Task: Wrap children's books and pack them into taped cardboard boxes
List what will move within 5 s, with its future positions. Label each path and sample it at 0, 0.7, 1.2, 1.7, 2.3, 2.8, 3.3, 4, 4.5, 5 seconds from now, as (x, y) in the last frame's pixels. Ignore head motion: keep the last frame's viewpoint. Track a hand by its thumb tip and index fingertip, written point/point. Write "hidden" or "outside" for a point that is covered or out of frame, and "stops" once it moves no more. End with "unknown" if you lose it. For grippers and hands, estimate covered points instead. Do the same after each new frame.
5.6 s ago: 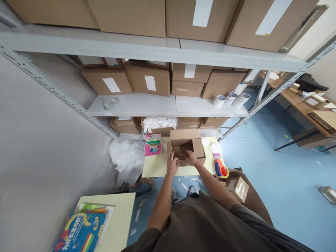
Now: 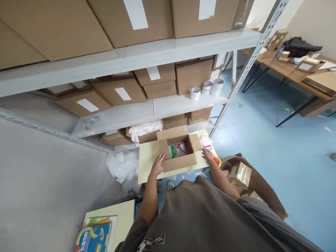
small brown cardboard box: (177, 150) (176, 147) (175, 146) (175, 148) (175, 147) (174, 146) (174, 147) (174, 148) (171, 149) (170, 149)
orange and blue tape dispenser: (217, 161) (217, 161) (217, 161) (217, 161) (212, 160) (210, 158) (210, 159) (185, 144) (182, 146) (179, 148)
left hand: (163, 168)/(165, 155) (164, 159)/(163, 155) (164, 155)/(156, 149) (160, 141)/(158, 138) (160, 144)/(159, 146) (161, 144)/(157, 141) (161, 144)/(157, 141) (161, 146)/(158, 142) (161, 146)/(158, 142) (165, 142)/(168, 142)
right hand: (202, 148)/(201, 147) (194, 149)/(192, 145) (189, 149)/(194, 143) (189, 150)/(194, 148) (197, 151)/(201, 148) (210, 160)/(211, 159) (208, 162)/(210, 160) (181, 145)/(186, 145) (174, 149)/(178, 148) (173, 150)/(176, 148)

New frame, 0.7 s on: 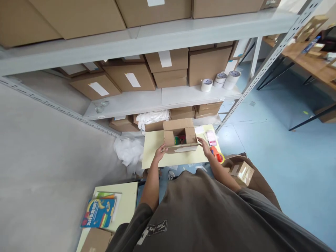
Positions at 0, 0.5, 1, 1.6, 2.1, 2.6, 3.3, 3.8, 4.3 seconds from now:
orange and blue tape dispenser: (217, 155) (217, 155) (217, 155) (215, 155) (213, 154) (213, 154) (190, 137) (186, 138) (183, 140)
left hand: (168, 149)/(167, 145) (168, 146)/(160, 138) (165, 131)/(163, 128) (165, 134)/(164, 136) (166, 134)/(162, 130) (166, 135)/(162, 131) (166, 136)/(163, 132) (166, 136)/(163, 132) (170, 133)/(173, 133)
right hand: (198, 142)/(196, 138) (193, 142)/(199, 137) (193, 143)/(198, 142) (201, 145)/(205, 143) (213, 155)/(214, 155) (211, 157)/(213, 155) (186, 137)/(190, 138) (178, 141)/(182, 140) (177, 141)/(180, 140)

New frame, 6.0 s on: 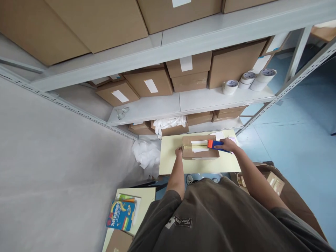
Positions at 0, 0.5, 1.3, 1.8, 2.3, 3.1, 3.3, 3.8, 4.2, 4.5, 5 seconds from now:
small brown cardboard box: hidden (200, 147) (186, 146) (178, 146) (205, 144) (196, 141) (188, 142) (190, 145) (203, 145) (201, 145) (186, 142)
orange and blue tape dispenser: (217, 145) (216, 144) (196, 142) (179, 141) (210, 140) (214, 141) (195, 140) (188, 142) (227, 144) (235, 144) (196, 138)
right hand: (214, 147)/(220, 147) (212, 144)/(219, 145) (191, 142)/(200, 144) (172, 142)/(180, 139) (205, 141)/(213, 137) (210, 142)/(218, 143) (190, 142)/(198, 141) (183, 146)/(190, 141) (223, 145)/(230, 145) (233, 144)/(240, 145) (193, 139)/(200, 139)

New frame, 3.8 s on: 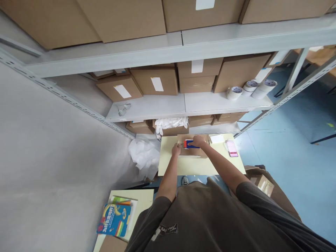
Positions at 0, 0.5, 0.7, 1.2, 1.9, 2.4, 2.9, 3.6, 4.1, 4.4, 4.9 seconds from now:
small brown cardboard box: (192, 146) (204, 147) (202, 147) (188, 143) (197, 146) (195, 144) (197, 143) (200, 141) (199, 143) stops
orange and blue tape dispenser: (191, 143) (228, 147) (236, 148) (200, 140) (206, 142) (223, 148) (222, 157) stops
left hand: (180, 143)/(179, 144) (190, 144)/(189, 145) (188, 143)/(187, 145) (173, 139)/(172, 139) (187, 140)/(185, 139) (188, 138)/(186, 138) unknown
right hand: (187, 147)/(193, 143) (226, 147)/(232, 147) (235, 147)/(241, 148) (198, 140)/(205, 141) (205, 142)/(212, 141) (214, 149)/(218, 147) (219, 156)/(218, 157) (212, 150)/(215, 141) (211, 155)/(214, 146) (222, 144)/(224, 136) (222, 142)/(222, 136)

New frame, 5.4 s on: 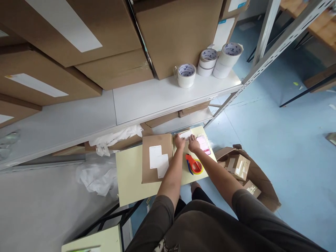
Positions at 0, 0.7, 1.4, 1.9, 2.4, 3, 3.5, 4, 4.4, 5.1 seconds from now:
white adhesive label: (185, 134) (190, 135) (196, 136) (197, 139) (195, 136) (153, 150) (158, 157) (158, 162) (168, 177) (165, 179)
left hand: (183, 138)/(181, 134) (183, 136)/(186, 135) (190, 136)/(188, 135) (192, 138)/(189, 137) (191, 132)/(189, 130) (158, 161)/(159, 157) (163, 167)/(163, 162) (163, 172)/(161, 165) (174, 179)/(171, 171) (168, 181)/(170, 177)
right hand: (190, 145)/(189, 137) (191, 139)/(194, 132) (201, 131)/(202, 129) (199, 136)/(201, 136) (201, 134)/(199, 133) (174, 159)/(172, 154) (176, 172)/(176, 172) (174, 177)/(175, 176) (175, 180)/(174, 177) (167, 184)/(170, 179)

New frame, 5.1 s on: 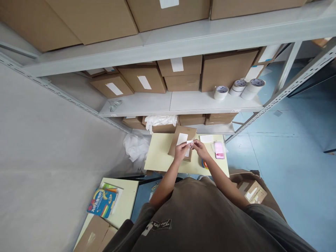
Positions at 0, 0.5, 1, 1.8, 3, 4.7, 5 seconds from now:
white adhesive label: (189, 143) (143, 133) (127, 137) (173, 141) (178, 146) hidden hidden
left hand: (191, 144)/(191, 146) (137, 135)/(141, 138) (125, 140)/(129, 141) (172, 151)/(171, 141) (174, 150)/(172, 147) (165, 146)/(167, 145) (169, 156)/(170, 150)
right hand: (190, 145)/(192, 146) (168, 136)/(173, 136) unknown

